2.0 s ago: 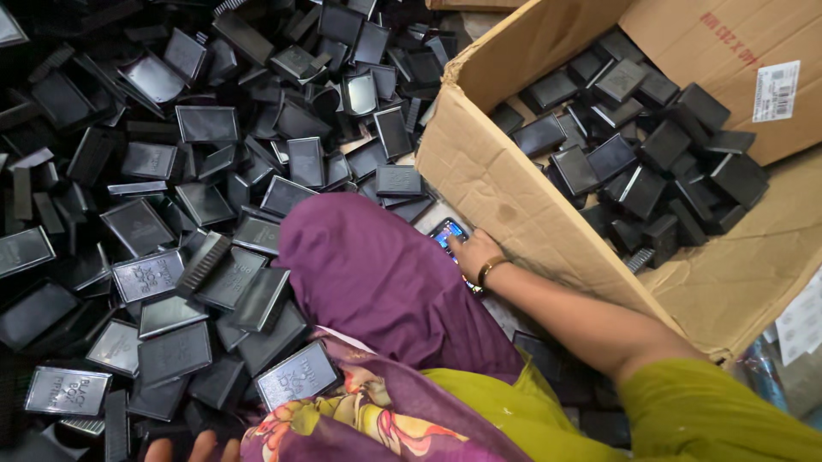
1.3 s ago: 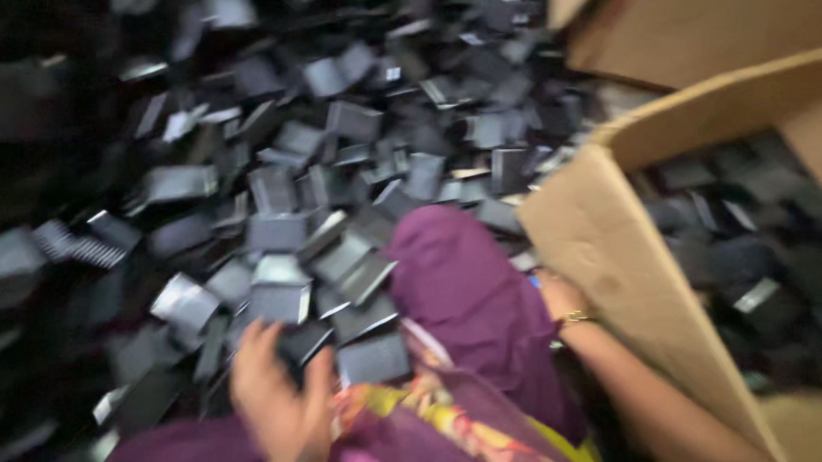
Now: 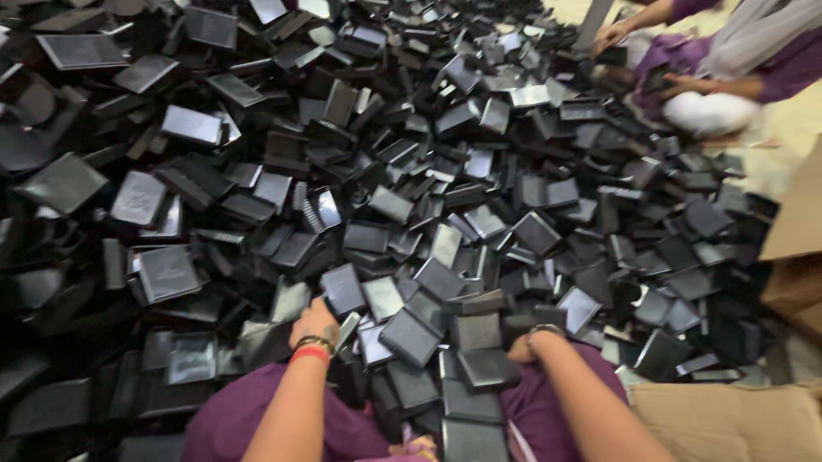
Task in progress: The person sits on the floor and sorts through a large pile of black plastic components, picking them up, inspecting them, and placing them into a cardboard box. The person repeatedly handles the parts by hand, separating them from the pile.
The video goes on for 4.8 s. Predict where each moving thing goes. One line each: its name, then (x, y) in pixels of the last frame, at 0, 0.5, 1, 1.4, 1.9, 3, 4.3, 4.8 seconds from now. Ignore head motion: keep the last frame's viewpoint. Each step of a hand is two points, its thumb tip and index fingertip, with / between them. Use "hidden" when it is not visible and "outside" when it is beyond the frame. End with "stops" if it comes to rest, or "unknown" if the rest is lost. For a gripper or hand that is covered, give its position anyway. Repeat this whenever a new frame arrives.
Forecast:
black plastic case: hidden hidden hidden hidden hidden (434, 284) (482, 209) (457, 230)
left hand: (327, 313)/(316, 305) (326, 317)/(311, 305) (323, 319)/(310, 310) (324, 314)/(313, 306) (338, 323)/(312, 307) (452, 328)/(429, 293) (482, 218)/(473, 201) (460, 244)/(454, 220)
right hand: (507, 357)/(513, 356) (490, 333)/(507, 324) (477, 318)/(493, 324) (461, 321)/(466, 341) (480, 325)/(487, 337) (455, 268)/(469, 242) (496, 243)/(497, 228) (481, 243)/(466, 235)

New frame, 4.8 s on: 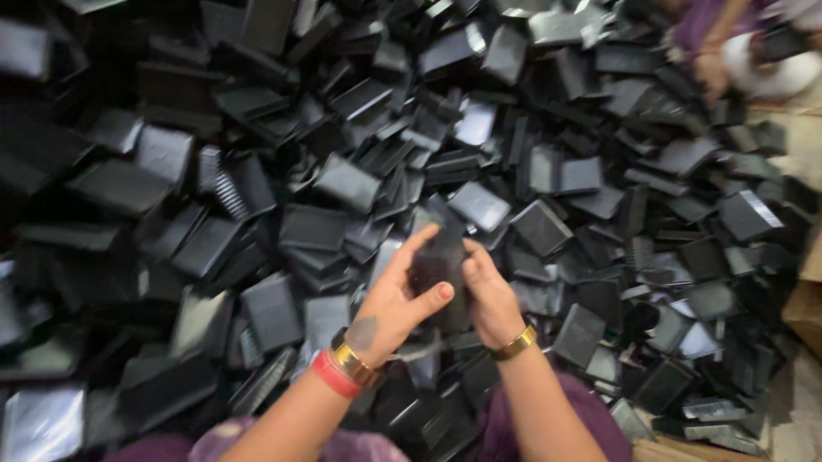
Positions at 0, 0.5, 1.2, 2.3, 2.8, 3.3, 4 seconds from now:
black plastic case: (441, 272) (414, 292) (423, 286) (385, 280) stops
left hand: (443, 287)/(437, 240) (393, 306)/(390, 259) (407, 309)/(376, 259) outside/(391, 439) outside (133, 325)/(128, 307) (221, 309)/(188, 292)
right hand: (472, 266)/(451, 246) (415, 323)/(418, 258) (434, 301)/(428, 266) (446, 319)/(455, 276) unknown

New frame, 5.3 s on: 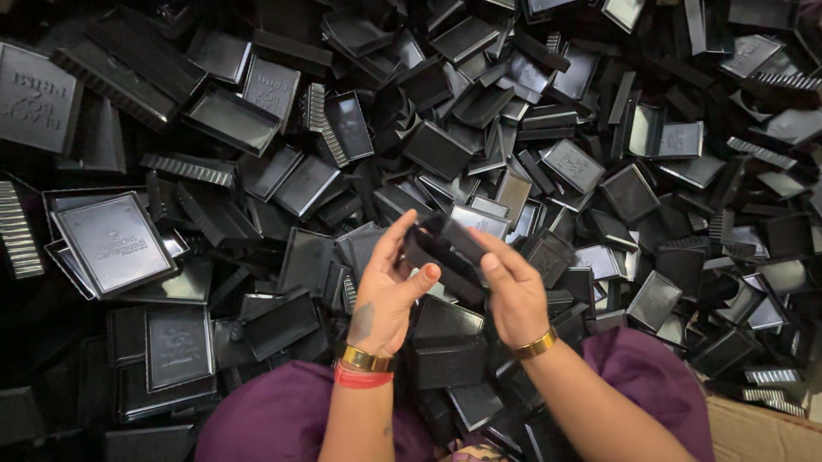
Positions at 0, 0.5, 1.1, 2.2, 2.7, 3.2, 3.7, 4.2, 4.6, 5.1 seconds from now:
black plastic case: (447, 254) (491, 272) hidden hidden hidden hidden hidden hidden hidden hidden
black plastic case: hidden hidden hidden (453, 233) (462, 232) (514, 248) (485, 333) stops
black plastic case half: hidden hidden hidden hidden hidden hidden (410, 205) (410, 204) (471, 286) hidden
black plastic case half: (306, 185) (306, 185) (306, 185) (306, 185) (306, 185) (306, 185) (306, 185) (324, 187) (264, 160) (304, 190)
left hand: (439, 271)/(412, 213) (502, 294)/(478, 254) (347, 214)/(339, 203) (423, 230)/(420, 192) (448, 247)/(436, 185) (513, 276)/(487, 244) (378, 210)/(363, 198) (345, 196)/(306, 194) (268, 173)/(282, 149) (287, 158)/(302, 155)
right hand: (484, 262)/(470, 235) (548, 252)/(520, 246) (448, 195)/(456, 167) (491, 237)/(473, 214) (482, 238)/(463, 211) (556, 192)/(532, 218) (452, 217)/(453, 212) (419, 220)/(418, 195) (460, 249)/(452, 253) (377, 193)/(384, 175)

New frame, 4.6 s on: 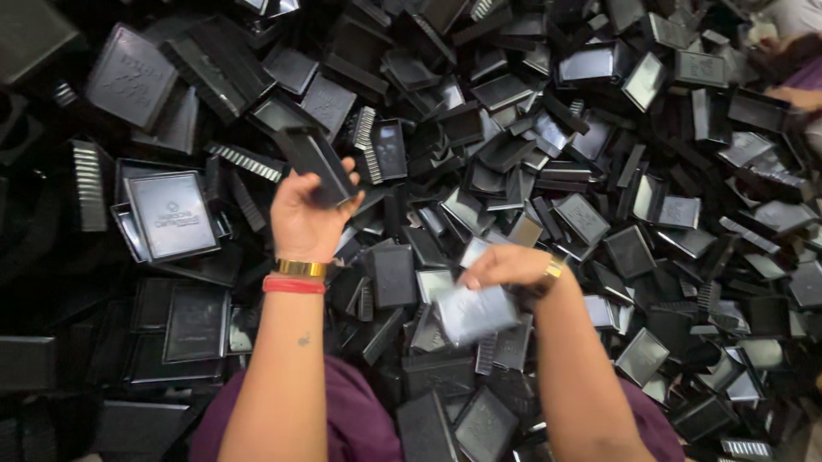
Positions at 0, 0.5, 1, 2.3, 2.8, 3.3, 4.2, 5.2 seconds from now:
black plastic case half: (317, 164) (339, 197) (417, 222) (437, 235) (454, 235) (514, 263) hidden hidden
black plastic case half: hidden (401, 204) (436, 218) (473, 234) (491, 221) (528, 258) hidden hidden
black plastic case half: hidden hidden (360, 204) (360, 204) (360, 204) (360, 204) (410, 189) hidden
left hand: (312, 176)/(327, 157) (327, 167)/(338, 166) (401, 202)/(422, 188) (421, 215)/(420, 190) (440, 224)/(438, 189) (509, 298)/(493, 249) (411, 218)/(383, 208) (386, 224)/(352, 212)
right hand: (468, 276)/(459, 280) (396, 213)/(404, 198) (432, 241)/(446, 195) (483, 253)/(481, 224) (508, 241)/(499, 223) (579, 255)/(547, 236) (489, 359)/(470, 319) (485, 333)/(488, 307)

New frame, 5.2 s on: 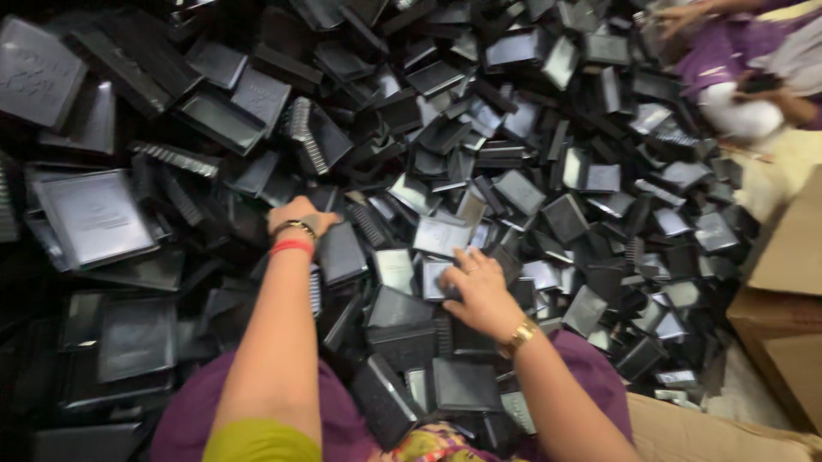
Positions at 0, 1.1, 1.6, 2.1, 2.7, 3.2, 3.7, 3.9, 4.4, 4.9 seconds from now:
black plastic case half: (443, 280) (447, 249) (465, 340) (481, 411) (457, 420) (457, 408) (456, 407) (455, 408) (476, 394) (476, 390)
black plastic case half: hidden hidden hidden hidden hidden (339, 221) (345, 208) (331, 206) (377, 279) (439, 402)
left hand: (338, 217)/(302, 209) (443, 238)/(423, 215) (390, 215)/(390, 210) (325, 153)/(300, 156) (366, 241)/(352, 191) (352, 252)/(326, 221) (360, 239)/(321, 220) (347, 238)/(310, 212) (418, 313)/(400, 274) (485, 453)/(448, 407)
right hand: (445, 308)/(444, 283) (467, 267)/(461, 246) (483, 299)/(459, 299) (475, 355)/(459, 352) (509, 393)/(488, 381) (490, 430)/(468, 393) (500, 435)/(480, 401) (490, 430)/(471, 395) (475, 447)/(484, 370) (510, 430)/(490, 376)

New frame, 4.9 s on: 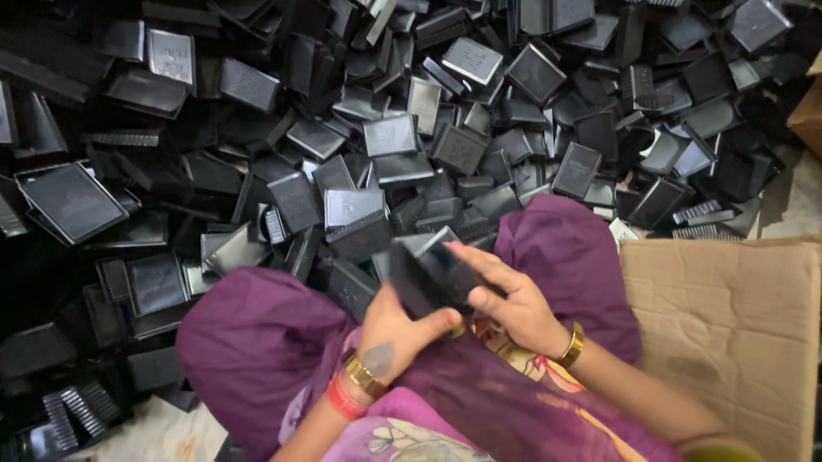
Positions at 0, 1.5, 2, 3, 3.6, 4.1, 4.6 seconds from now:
black plastic case half: (446, 266) (458, 243) (425, 248) (463, 224) (461, 209) (431, 234) (470, 257)
black plastic case half: hidden hidden hidden (368, 240) (362, 248) (413, 238) (465, 262)
left hand: (454, 315)/(427, 286) (250, 233)/(239, 228) (374, 249)/(364, 238) (400, 261)/(363, 235) (413, 310)/(377, 264) (442, 256)/(418, 195) (471, 286)/(444, 258)
right hand: (470, 290)/(453, 250) (476, 285)/(468, 248) (427, 277)/(433, 204) (475, 230)/(455, 196) (478, 208)/(462, 187) (454, 242)/(437, 213) (502, 195)/(482, 226)

